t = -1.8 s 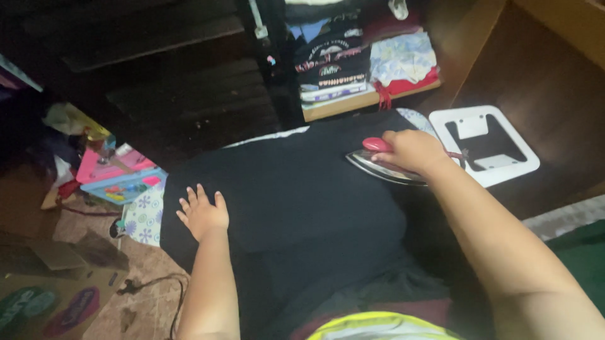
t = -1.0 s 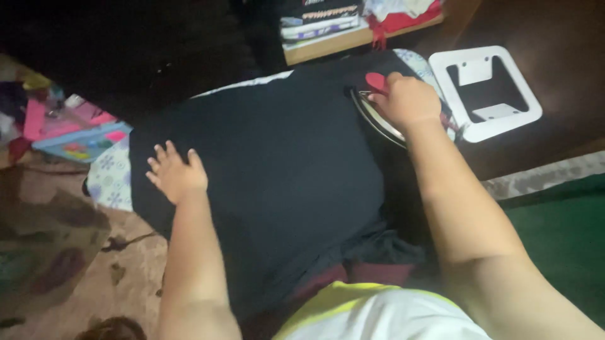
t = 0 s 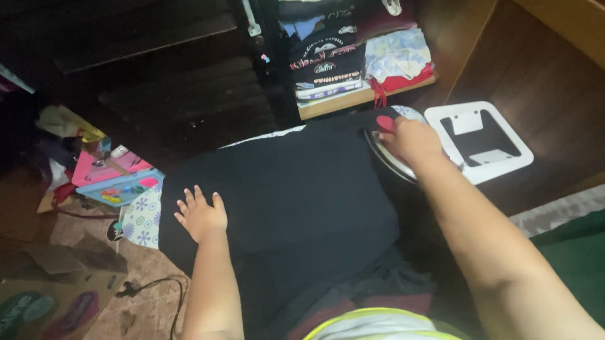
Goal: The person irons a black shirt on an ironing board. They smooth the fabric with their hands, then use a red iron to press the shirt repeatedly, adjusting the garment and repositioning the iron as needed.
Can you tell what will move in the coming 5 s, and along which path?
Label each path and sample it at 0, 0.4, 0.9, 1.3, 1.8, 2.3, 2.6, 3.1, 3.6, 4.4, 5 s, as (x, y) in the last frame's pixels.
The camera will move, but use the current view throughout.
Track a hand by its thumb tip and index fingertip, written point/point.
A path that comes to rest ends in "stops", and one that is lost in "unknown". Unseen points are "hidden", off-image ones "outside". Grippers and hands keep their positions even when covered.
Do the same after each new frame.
red clothes iron: (401, 151) (370, 197) (379, 186) (380, 187) (380, 190) (381, 188) (382, 184) (380, 189) (384, 190) (392, 189) (368, 192)
left hand: (213, 193)/(196, 189) (213, 192)/(196, 188) (214, 193)/(196, 189) (213, 193)/(196, 189) (214, 194)/(195, 189) (213, 194)/(195, 189) (212, 193)/(195, 189) (212, 194)/(195, 189) (214, 194)/(196, 190) (343, 239)/(335, 214) (339, 239)/(331, 212)
right hand: (380, 139)/(397, 135) (351, 195)/(361, 181) (358, 177)/(375, 169) (360, 181)/(373, 172) (360, 187)/(372, 178) (360, 182)/(373, 174) (363, 178)/(376, 170) (362, 185)/(372, 175) (382, 183)/(385, 171) (375, 182)/(389, 171) (351, 189)/(365, 173)

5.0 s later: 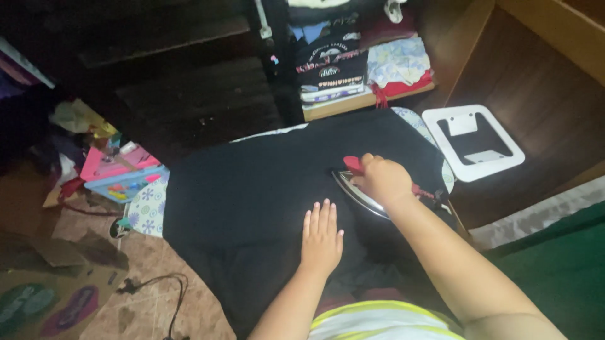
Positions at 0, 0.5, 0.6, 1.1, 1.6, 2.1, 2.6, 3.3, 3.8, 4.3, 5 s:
red clothes iron: (371, 188) (372, 167) (368, 169) (373, 166) (366, 170) (366, 173) (369, 165) (369, 156) (368, 164) (370, 159) (372, 154)
right hand: (354, 184)/(368, 169) (352, 161)/(369, 150) (348, 169)/(361, 155) (354, 162)/(370, 149) (349, 172)/(359, 156) (347, 177)/(358, 160) (347, 161)/(361, 148) (351, 149)/(366, 139) (350, 164)/(360, 149) (350, 157)/(364, 144) (351, 151)/(367, 139)

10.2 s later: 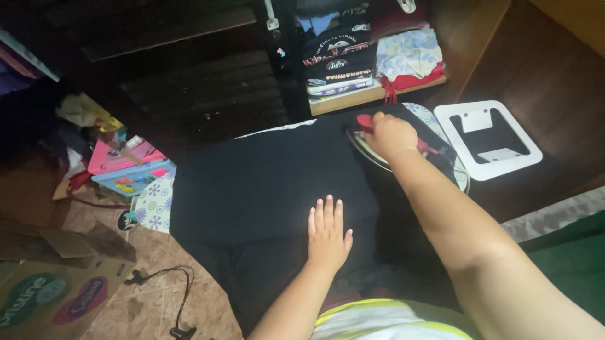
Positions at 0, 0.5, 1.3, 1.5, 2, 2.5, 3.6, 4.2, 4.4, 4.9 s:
red clothes iron: (384, 143) (381, 148) (388, 146) (382, 151) (354, 181) (355, 182) (365, 180) (349, 180) (380, 174) (428, 148)
left hand: (349, 232)/(339, 204) (349, 232)/(340, 204) (273, 216)/(259, 202) stops
right hand: (362, 139)/(379, 127) (359, 146)/(375, 131) (382, 136)/(383, 120) (368, 143)/(369, 129) (339, 175)/(341, 161) (323, 174)/(334, 159) (362, 177)/(361, 161) (344, 175)/(340, 160) (380, 169)/(378, 152) (444, 141)/(451, 127)

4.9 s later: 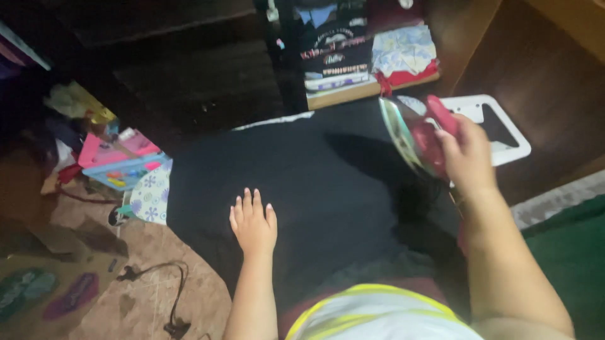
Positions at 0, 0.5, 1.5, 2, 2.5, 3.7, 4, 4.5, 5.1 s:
red clothes iron: (423, 138) (521, 133) (343, 181) (332, 174) (328, 161) (336, 141) (333, 149) (338, 137) (341, 132)
left hand: (268, 206)/(257, 192) (295, 206)/(299, 191) (348, 229)/(354, 214) (353, 230)/(354, 218) (345, 229)/(346, 217) (277, 216)/(267, 195) stops
right hand: (439, 131)/(445, 117) (537, 136)/(548, 123) (334, 182)/(333, 162) (322, 180)/(327, 160) (317, 166)/(325, 147) (324, 145)/(334, 130) (328, 156)/(332, 134) (330, 145)/(336, 125) (328, 135)/(338, 118)

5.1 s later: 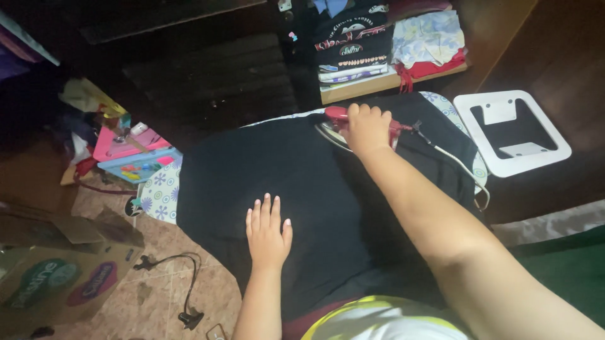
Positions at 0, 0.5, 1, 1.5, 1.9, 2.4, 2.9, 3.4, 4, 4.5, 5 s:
red clothes iron: (357, 130) (360, 146) (363, 127) (366, 130) (367, 124) (365, 134) (365, 126) (367, 133) (330, 178) (331, 169) (321, 174)
left hand: (287, 220)/(278, 198) (288, 221)/(279, 199) (287, 220)/(279, 198) (288, 220)/(279, 198) (278, 222)/(260, 205) (276, 228)/(258, 207) (276, 225)/(258, 204) (276, 225)/(258, 205) (272, 224)/(241, 208) stops
right hand: (343, 134)/(355, 116) (352, 156)/(355, 131) (347, 132)/(360, 114) (353, 135)/(364, 117) (355, 129)/(369, 112) (353, 140)/(363, 118) (352, 128)/(364, 112) (347, 140)/(366, 125) (321, 188)/(325, 163) (323, 180)/(325, 156) (310, 184)/(312, 161)

